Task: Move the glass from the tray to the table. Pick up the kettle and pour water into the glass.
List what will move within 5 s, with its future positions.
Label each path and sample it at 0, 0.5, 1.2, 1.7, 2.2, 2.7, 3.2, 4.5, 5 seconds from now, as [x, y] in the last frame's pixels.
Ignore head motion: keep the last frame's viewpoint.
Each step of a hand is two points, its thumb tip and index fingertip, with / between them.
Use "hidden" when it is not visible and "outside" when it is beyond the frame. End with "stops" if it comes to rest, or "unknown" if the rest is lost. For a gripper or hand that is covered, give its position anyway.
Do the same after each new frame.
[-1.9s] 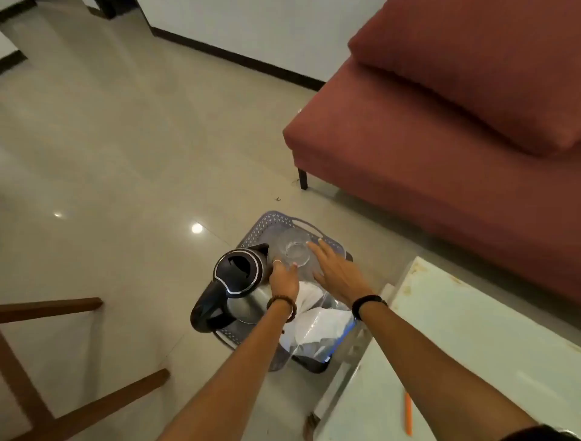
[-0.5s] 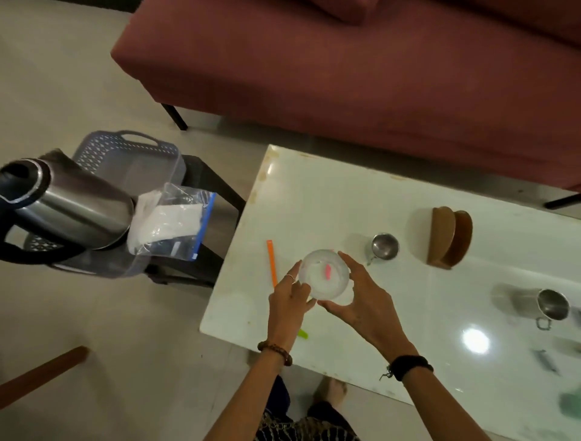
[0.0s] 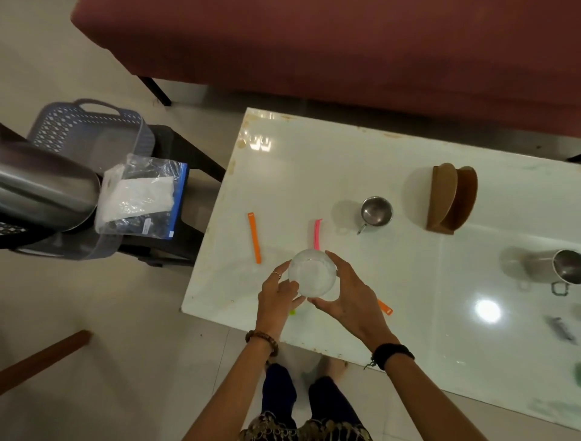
clear drinking glass: [312, 273] [315, 276] [333, 275] [374, 279] [374, 279] [374, 279] [374, 279] [316, 266] [318, 264]
steel kettle with black handle: [41, 191] [41, 191] [41, 191] [41, 191] [42, 176] [29, 168] [56, 186] [379, 334] [380, 340]
left hand: [296, 283]/[292, 262] [300, 288]/[295, 268] [269, 284]/[267, 272] [37, 281]/[39, 275] outside/[8, 237] outside/[4, 238] [29, 250]/[3, 241] [324, 300]/[304, 250] [323, 300]/[307, 256]
right hand: [306, 297]/[326, 251] [311, 304]/[329, 261] [297, 297]/[312, 258] [16, 271]/[19, 233] outside outside outside [382, 363]/[390, 363] [366, 353]/[376, 356]

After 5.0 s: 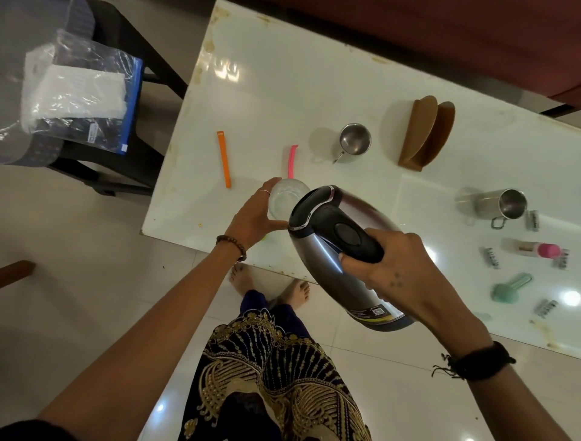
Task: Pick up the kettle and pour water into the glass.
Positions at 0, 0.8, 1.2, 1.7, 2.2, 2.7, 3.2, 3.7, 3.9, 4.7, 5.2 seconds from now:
right hand: [341, 255]/[348, 260] [341, 262]/[349, 263] [343, 264]/[351, 264] [342, 262]/[352, 265] [343, 263]/[356, 268] [342, 266]/[353, 270] [339, 266]/[353, 272] [341, 260]/[350, 262] stops

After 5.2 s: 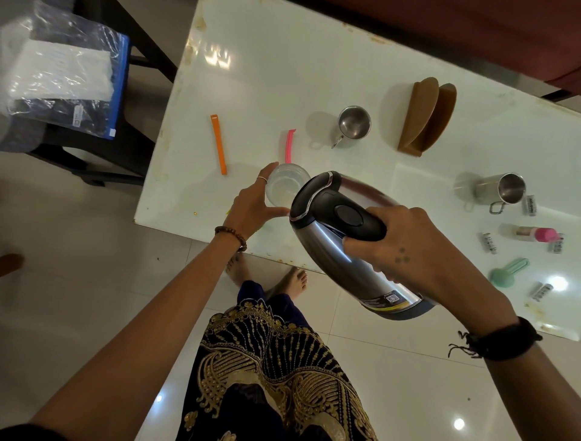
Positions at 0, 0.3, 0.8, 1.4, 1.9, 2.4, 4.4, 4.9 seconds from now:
steel kettle with black handle: [357, 243] [358, 242] [358, 240] [357, 241] [355, 237] [331, 203] [44, 57] outside
left hand: [291, 211]/[273, 163] [290, 211]/[273, 165] [291, 211]/[273, 164] [291, 210]/[273, 164] [289, 209]/[273, 163] [227, 159]/[232, 149] unknown
right hand: [340, 240]/[353, 243] [338, 237]/[353, 244] [341, 236]/[349, 240] [339, 236]/[343, 234] [344, 240]/[346, 237] [328, 238]/[340, 234] outside [149, 141]/[128, 116]

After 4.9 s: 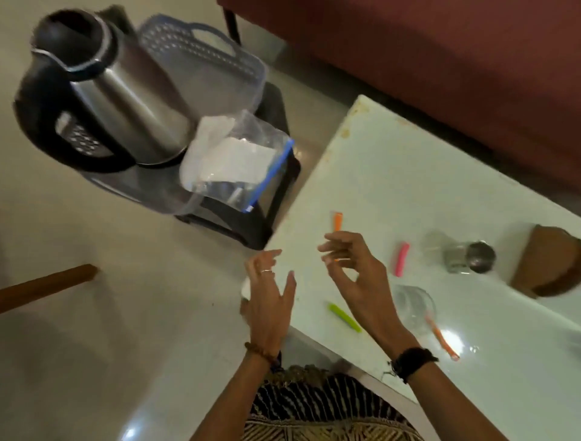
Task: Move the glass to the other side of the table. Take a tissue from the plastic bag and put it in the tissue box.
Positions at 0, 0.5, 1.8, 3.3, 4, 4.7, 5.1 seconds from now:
clear drinking glass: [413, 307] [413, 307] outside outside stops
clear zip bag of tissues with blue seal: [236, 161] [236, 161] [236, 161] [236, 161] [236, 161] [246, 156] [338, 215]
left hand: [291, 269]/[284, 253] [402, 341]/[405, 284] outside outside [319, 265]/[326, 239] [216, 172]/[213, 155] [342, 194]/[353, 176]
right hand: [327, 260]/[323, 239] [424, 354]/[447, 315] outside outside [358, 271]/[340, 243] [251, 205]/[225, 155] [383, 225]/[369, 197]

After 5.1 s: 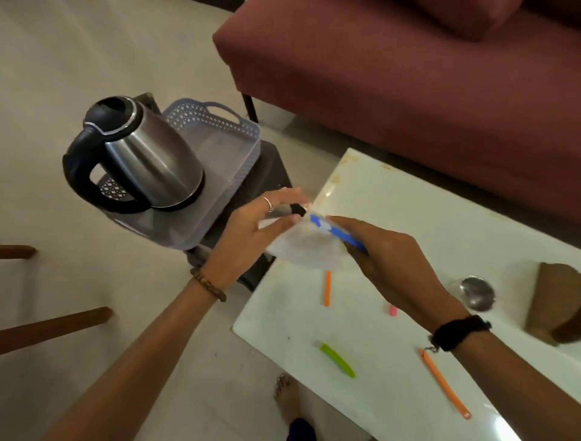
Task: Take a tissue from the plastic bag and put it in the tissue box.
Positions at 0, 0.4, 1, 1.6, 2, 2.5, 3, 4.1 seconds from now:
clear zip bag of tissues with blue seal: [309, 241] [517, 380] [518, 353] [519, 385] [512, 358] [507, 383] [538, 363] [416, 356]
white paper tissue: hidden hidden hidden hidden hidden hidden [503, 343] [518, 368]
left hand: [298, 215]/[308, 200] [477, 277]/[496, 273] [454, 271]/[468, 278] [467, 338]/[484, 350] [479, 333]/[475, 341] [442, 338]/[459, 355] [409, 312]/[411, 309] [461, 327]/[451, 300]
right hand: [338, 242]/[325, 219] [479, 320]/[464, 304] [544, 345]/[535, 329] [512, 327]/[547, 330] [502, 353]/[497, 318] [516, 360]/[489, 336] [514, 332]/[500, 353] [517, 358]/[513, 359]

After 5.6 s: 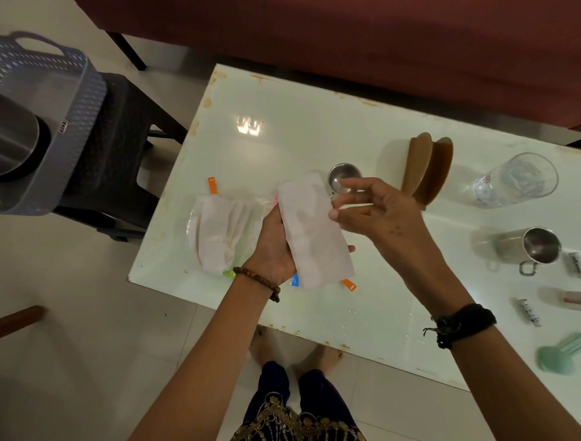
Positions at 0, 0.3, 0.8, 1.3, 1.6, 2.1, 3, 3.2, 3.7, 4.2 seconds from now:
white paper tissue: [313, 231] [305, 228] [313, 229] [317, 228] [321, 226] [330, 219] [330, 233] [343, 236] stops
left hand: [290, 191]/[332, 192] [294, 194]/[323, 205] [303, 200]/[329, 207] [306, 199]/[332, 204] [307, 192]/[338, 192] [295, 189]/[324, 187] [276, 202]/[312, 198] [301, 223]/[332, 220] [312, 223]/[337, 213] [339, 221]/[351, 215]
right hand: [331, 210]/[339, 181] [290, 242]/[309, 229] [299, 228]/[316, 231] [309, 224]/[323, 226] [324, 222]/[332, 225] [372, 203]/[375, 213] [352, 215]/[348, 201] [360, 214]/[355, 214] [369, 232]/[360, 209] [353, 259]/[344, 228]

